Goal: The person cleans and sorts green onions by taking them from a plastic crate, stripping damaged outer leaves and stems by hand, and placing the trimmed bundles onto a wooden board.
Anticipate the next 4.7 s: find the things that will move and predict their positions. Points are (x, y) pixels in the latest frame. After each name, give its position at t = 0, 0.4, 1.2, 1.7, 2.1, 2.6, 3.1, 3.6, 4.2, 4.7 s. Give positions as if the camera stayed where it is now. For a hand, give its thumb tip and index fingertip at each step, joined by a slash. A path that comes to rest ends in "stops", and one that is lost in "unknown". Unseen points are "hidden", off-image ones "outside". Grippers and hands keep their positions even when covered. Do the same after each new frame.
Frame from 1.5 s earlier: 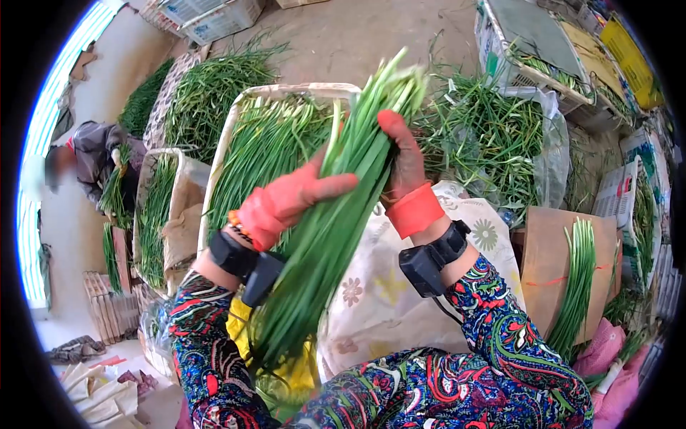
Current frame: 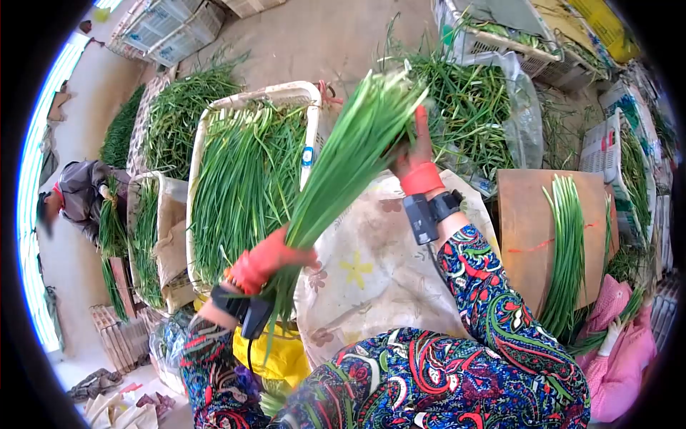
bunch of green onions: (338, 172) (328, 247) (315, 245) (333, 230) (326, 243) (329, 240) (320, 241) (319, 243) (324, 238) (327, 238)
left hand: (315, 261)/(314, 238) (293, 321)/(291, 299) (286, 315)/(280, 295) (299, 313)/(293, 300) (298, 321)/(295, 310) (302, 322)/(298, 309) (306, 327)/(302, 312) (305, 329)/(303, 313) (306, 324)/(302, 304) (302, 319)/(298, 301)
right hand: (421, 108)/(392, 104) (393, 143)/(376, 145) (378, 195)/(377, 194) (380, 157)/(373, 146) (463, 58)/(461, 42) (381, 195)/(376, 189) (487, 82)/(500, 60) (396, 158)/(398, 159) (380, 194)/(385, 195) (483, 66)/(472, 65)

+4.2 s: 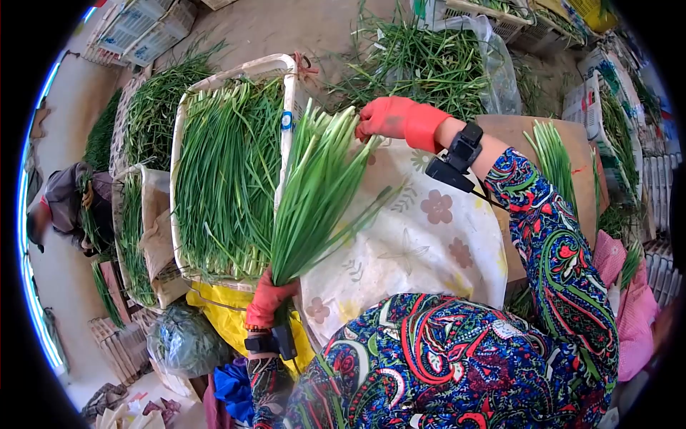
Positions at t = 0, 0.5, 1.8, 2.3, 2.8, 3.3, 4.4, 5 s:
right hand: (361, 133)/(366, 136) (449, 14)/(440, 16) (375, 139)/(365, 142) (429, 56)/(423, 56) (365, 127)/(361, 128) (449, 28)/(445, 20) (463, 28)/(460, 20) (316, 172)/(322, 181)

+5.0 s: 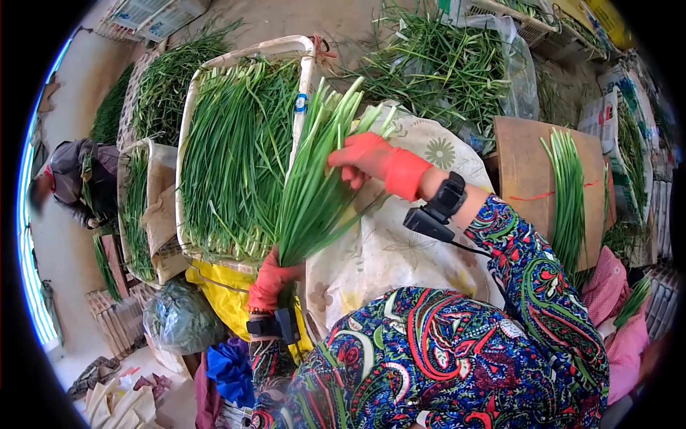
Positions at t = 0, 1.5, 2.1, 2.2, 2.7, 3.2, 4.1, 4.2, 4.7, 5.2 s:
bunch of green onions: (314, 180) (322, 178) (325, 176) (326, 177) (324, 178) (324, 179) (318, 181) (320, 179) (324, 180) (329, 186)
left hand: (303, 268)/(299, 245) (306, 265)/(302, 246) (304, 267)/(299, 249) (305, 266)/(300, 249) (302, 267)/(299, 248) (303, 268)/(299, 250) (304, 268)/(299, 246) (305, 267)/(299, 242) (302, 266)/(294, 238) (302, 262)/(288, 233)
right hand: (329, 158)/(335, 168) (363, 143)/(372, 154) (427, 71)/(429, 48) (394, 101)/(389, 82) (452, 29)/(443, 30) (403, 94)/(395, 100) (452, 74)/(454, 54) (407, 90)/(412, 60) (420, 53)/(423, 51) (357, 114)/(349, 120)

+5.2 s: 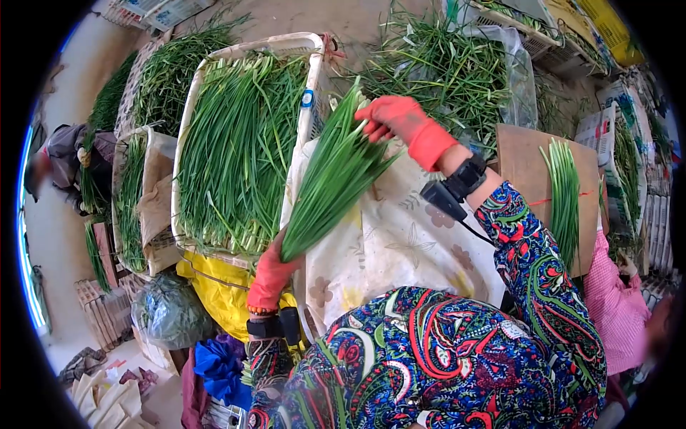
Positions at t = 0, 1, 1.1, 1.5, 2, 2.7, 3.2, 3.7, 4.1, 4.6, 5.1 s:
bunch of green onions: (332, 182) (386, 208) (385, 204) (377, 209) (349, 231) (357, 210) (333, 213) (323, 218) (330, 214) (325, 213) (343, 214)
left hand: (302, 258)/(288, 228) (306, 277)/(300, 220) (298, 219)/(292, 169) (325, 233)/(376, 239) (312, 256)/(364, 254) (346, 288)/(368, 272) (316, 264)/(353, 240) (290, 259)/(330, 236) (299, 260)/(350, 234) (297, 269)/(333, 237) (337, 279)/(337, 231)
right hand: (369, 111)/(360, 117) (416, 136)/(375, 129) (410, 134)/(364, 128) (465, 89)/(443, 83) (378, 209)/(359, 209) (373, 116)/(362, 107) (382, 159)/(371, 107) (355, 261)/(345, 264) (400, 75)/(389, 72) (375, 191)/(369, 206) (350, 143)/(373, 144)

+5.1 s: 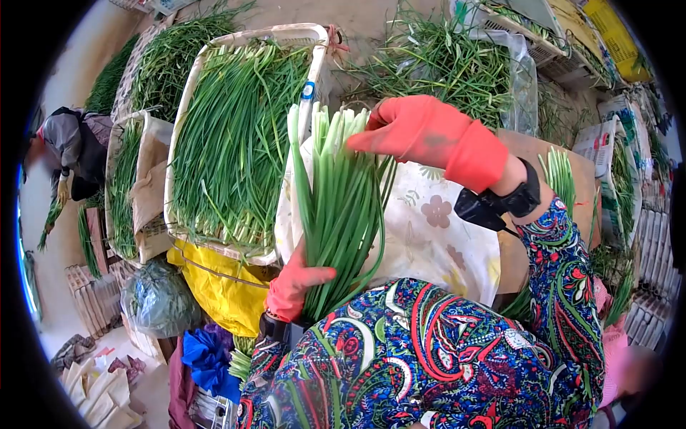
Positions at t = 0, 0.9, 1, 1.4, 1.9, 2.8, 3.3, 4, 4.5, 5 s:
bunch of green onions: (341, 209) (354, 205) (360, 205) (359, 209) (362, 210) (359, 213) (359, 215) (357, 210) (373, 208) (447, 132)
left hand: (332, 275)/(333, 226) (332, 257)/(337, 227) (336, 256)/(339, 228) (343, 263)/(338, 222) (333, 246)/(340, 226) (321, 234)/(341, 231) (319, 239)/(344, 239) (306, 248)/(328, 244) (340, 226)/(352, 221) (325, 223)/(323, 177)
right hand: (354, 139)/(376, 141) (387, 125)/(372, 114) (371, 148)/(359, 143) (517, 20)/(509, 16) (392, 61)/(377, 49) (389, 155)/(378, 140) (382, 172)/(369, 166) (466, 47)/(457, 45) (430, 126)/(388, 109) (547, 20)/outside

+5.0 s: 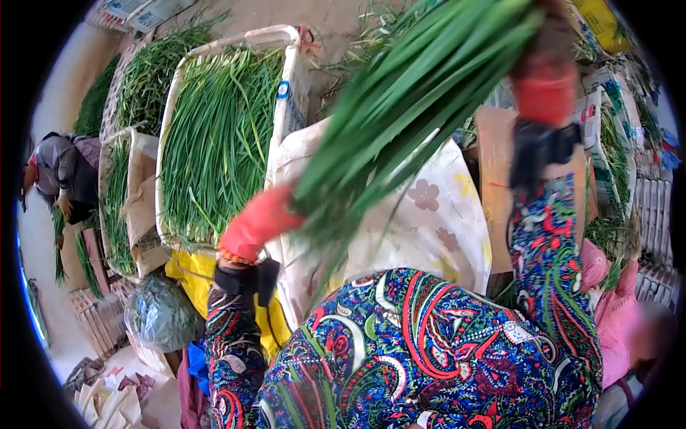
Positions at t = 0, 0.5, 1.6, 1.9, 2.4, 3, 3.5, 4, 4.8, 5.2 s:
bunch of green onions: (413, 107) outside (327, 131) (292, 131) (296, 85) (467, 140) (619, 259) (556, 230) (534, 209) (536, 210)
left hand: (305, 219)/(300, 173) (453, 104)/(483, 41) (322, 200)/(346, 191) (309, 217)/(323, 190) (318, 217)/(313, 200) (299, 156)/(336, 119) (646, 178)/(657, 222) (538, 143)/(561, 164) (514, 182)/(549, 175) (503, 187)/(546, 175)

